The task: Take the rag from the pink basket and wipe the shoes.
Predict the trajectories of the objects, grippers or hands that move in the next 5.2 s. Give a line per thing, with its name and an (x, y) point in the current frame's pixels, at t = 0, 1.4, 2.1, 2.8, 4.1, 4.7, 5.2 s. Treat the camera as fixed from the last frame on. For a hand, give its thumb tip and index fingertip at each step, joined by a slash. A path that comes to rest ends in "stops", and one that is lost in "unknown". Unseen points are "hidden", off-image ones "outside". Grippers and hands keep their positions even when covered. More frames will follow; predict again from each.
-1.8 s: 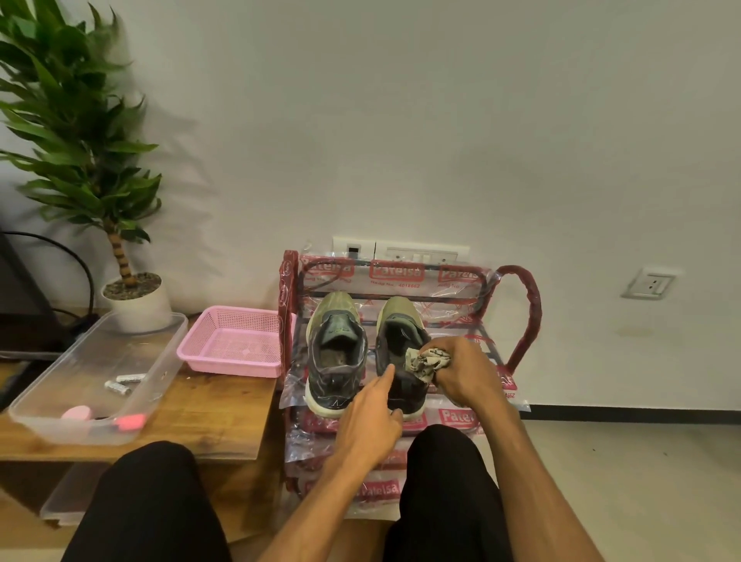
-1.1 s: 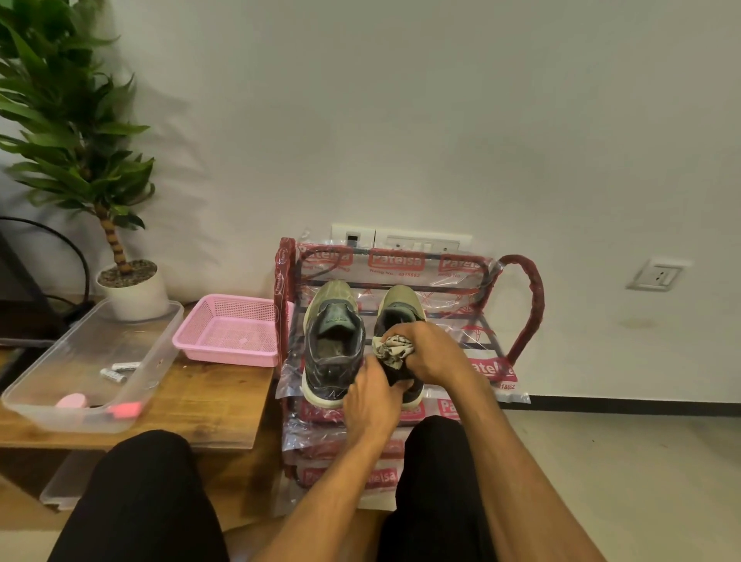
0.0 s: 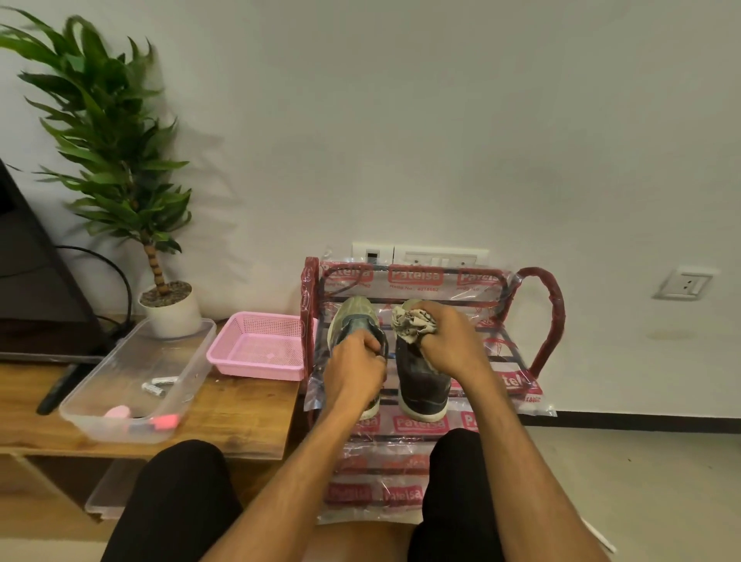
patterned beige rag: (413, 322) (417, 328) (374, 336) (392, 345) (368, 368) (378, 372) (363, 356)
grey-green sneaker: (355, 342) (356, 343) (336, 357) (346, 349) (333, 380) (334, 381) (327, 390)
left hand: (376, 355)/(381, 342) (371, 373)/(374, 359) (352, 392)/(363, 369) (359, 390)/(374, 377) (328, 411)/(336, 401) (336, 417)/(318, 376) (340, 437)/(329, 397)
right hand: (424, 337)/(406, 311) (420, 345)/(411, 309) (374, 342)/(368, 322) (387, 355)/(380, 330) (367, 373)/(365, 362) (373, 374)/(380, 357) (362, 361)/(360, 340)

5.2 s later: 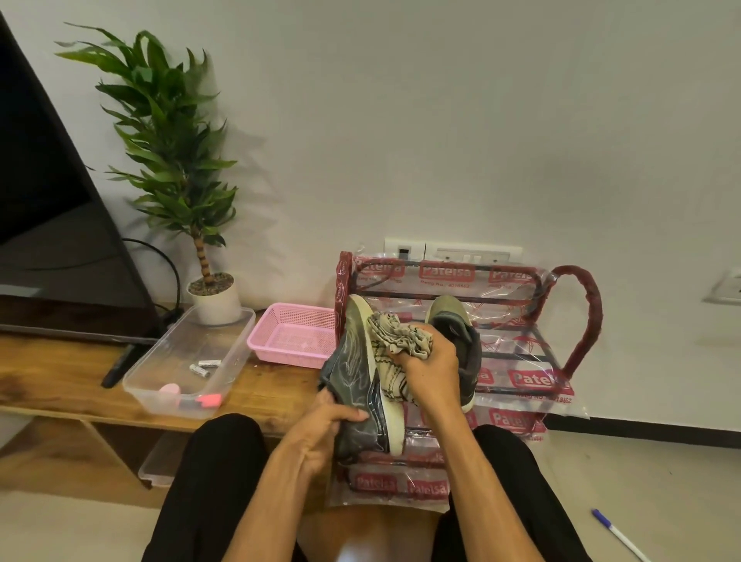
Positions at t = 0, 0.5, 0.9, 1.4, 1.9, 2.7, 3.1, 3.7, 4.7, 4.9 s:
patterned beige rag: (396, 345) (389, 356) (404, 351) (385, 347) (383, 353) (385, 362) (396, 371) (377, 376) (398, 363) (390, 358)
grey-green sneaker: (360, 378) (375, 384) (377, 373) (363, 351) (367, 353) (361, 365) (367, 370) (366, 383) (371, 391) (374, 393)
left hand: (373, 421)/(362, 384) (360, 376)/(374, 368) (370, 353)/(378, 334) (357, 334)/(371, 320) (355, 346)/(371, 332) (349, 360)/(364, 346) (350, 373)/(365, 356) (349, 376)/(365, 360) (354, 372)/(371, 359) (362, 375)/(376, 359)
right hand: (395, 351)/(394, 330) (383, 360)/(386, 340) (399, 356)/(401, 332) (367, 356)/(373, 323) (381, 359)/(379, 333) (378, 368)/(378, 345) (397, 383)/(395, 362) (370, 381)/(374, 374) (380, 369)/(386, 366) (382, 358)/(386, 363)

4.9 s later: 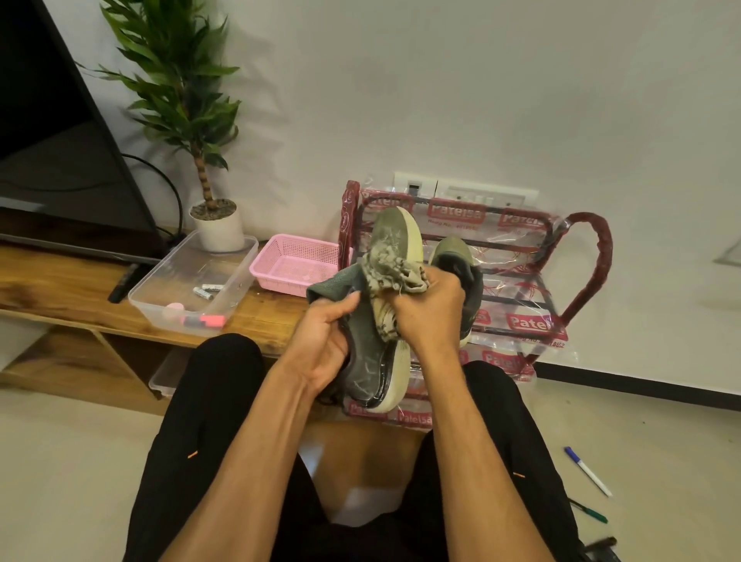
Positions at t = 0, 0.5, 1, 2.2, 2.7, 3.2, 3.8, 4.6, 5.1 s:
patterned beige rag: (391, 283) (422, 265) (412, 290) (398, 308) (384, 308) (379, 303) (397, 303) (382, 305) (385, 304)
grey-green sneaker: (373, 315) (380, 328) (373, 330) (369, 308) (351, 299) (346, 291) (340, 285) (338, 285) (344, 282)
left hand: (362, 297)/(377, 283) (374, 314)/(389, 299) (365, 305)/(378, 296) (373, 314)/(384, 287) (354, 294)/(359, 273) (349, 290)/(353, 271) (332, 285)/(337, 269) (334, 284)/(338, 270) (339, 290)/(340, 271)
right hand: (384, 282)/(388, 287) (420, 278)/(418, 274) (392, 297)/(400, 291) (377, 313)/(386, 301) (364, 318)/(374, 300) (376, 312)/(382, 310) (386, 307)/(397, 301) (369, 313)/(379, 301) (380, 308)/(387, 301)

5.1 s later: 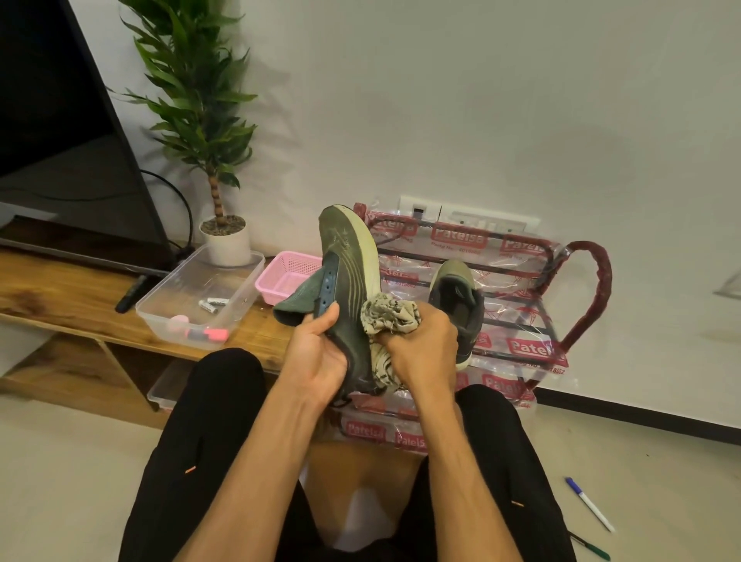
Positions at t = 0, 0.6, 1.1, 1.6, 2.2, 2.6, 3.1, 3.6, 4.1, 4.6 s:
patterned beige rag: (388, 324) (386, 330) (389, 312) (402, 294) (433, 287) (459, 292) (450, 291) (419, 290) (416, 294) (439, 287)
grey-green sneaker: (348, 301) (356, 317) (353, 305) (362, 320) (373, 344) (376, 331) (386, 340) (383, 340) (376, 347) (376, 354)
left hand: (343, 309)/(345, 290) (347, 317)/(351, 301) (338, 305)/(345, 286) (352, 316)/(363, 297) (371, 348)/(381, 330) (369, 347)/(380, 316) (355, 304)/(394, 309) (388, 331)/(388, 319) (388, 328)/(386, 306) (396, 336)/(398, 314)
right hand: (382, 328)/(390, 321) (376, 342)/(378, 325) (390, 317)/(385, 304) (399, 299)/(403, 277) (429, 297)/(440, 270) (450, 297)/(472, 267) (436, 297)/(449, 271) (412, 298)/(426, 272) (416, 302)/(417, 276) (438, 295)/(449, 270)

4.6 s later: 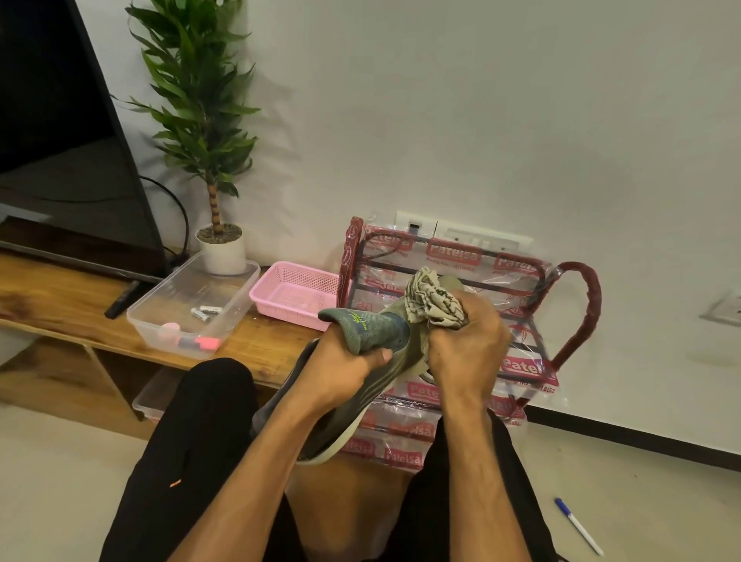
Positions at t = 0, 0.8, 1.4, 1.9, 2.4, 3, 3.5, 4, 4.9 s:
patterned beige rag: (433, 304) (429, 320) (434, 307) (424, 306) (423, 307) (406, 305) (387, 313) (400, 294) (409, 297)
grey-green sneaker: (369, 369) (368, 371) (373, 372) (373, 367) (373, 361) (364, 345) (367, 349) stops
left hand: (389, 351)/(392, 329) (389, 362)/(385, 336) (385, 353)/(379, 331) (378, 335)/(381, 330) (381, 338)/(388, 333) (372, 340)/(379, 317) (365, 355)/(378, 311) (366, 359)/(385, 316) (364, 364)/(384, 315)
right hand: (432, 312)/(443, 288) (415, 329)/(424, 311) (424, 318)/(436, 293) (410, 310)/(422, 290) (406, 310)/(419, 289) (394, 318)/(401, 290) (388, 320)/(391, 295) (397, 305)/(405, 277) (405, 304)/(409, 285)

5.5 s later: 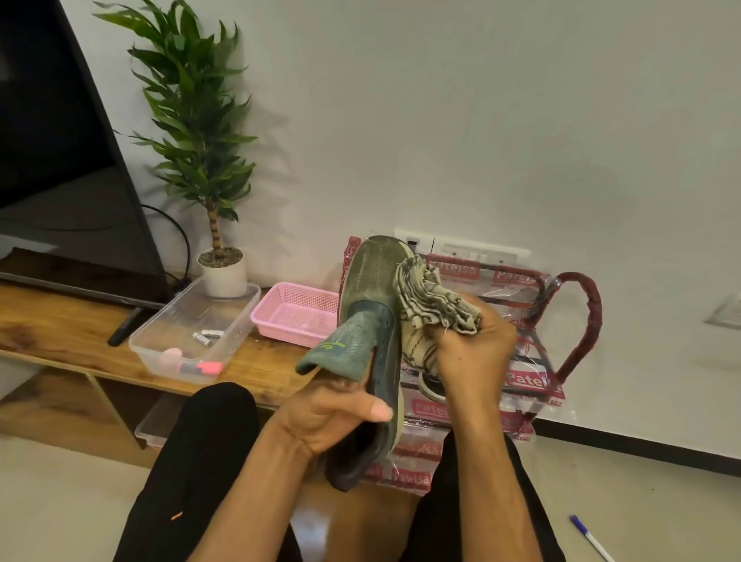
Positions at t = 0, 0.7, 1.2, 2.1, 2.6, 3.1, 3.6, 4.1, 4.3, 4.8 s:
patterned beige rag: (432, 305) (425, 320) (447, 316) (416, 325) (400, 322) (381, 322) (391, 321) (384, 331) (396, 320) (375, 331)
grey-green sneaker: (369, 353) (370, 350) (387, 346) (380, 341) (395, 341) (390, 346) (388, 351) (391, 347) (389, 351) (384, 343)
left hand: (397, 410)/(408, 340) (407, 378)/(405, 377) (335, 330)/(402, 303) (394, 367)/(406, 360) (318, 308)/(394, 313) (336, 317)/(397, 320) (340, 321)/(397, 321) (340, 318)/(391, 319) (342, 324)/(394, 322) (306, 316)/(386, 312)
right hand: (426, 319)/(435, 284) (410, 329)/(416, 299) (421, 320)/(437, 297) (413, 340)/(409, 305) (396, 335)/(392, 302) (384, 333)/(375, 316) (373, 327)/(380, 315) (362, 341)/(368, 320) (376, 326)/(385, 315) (372, 342)/(370, 315)

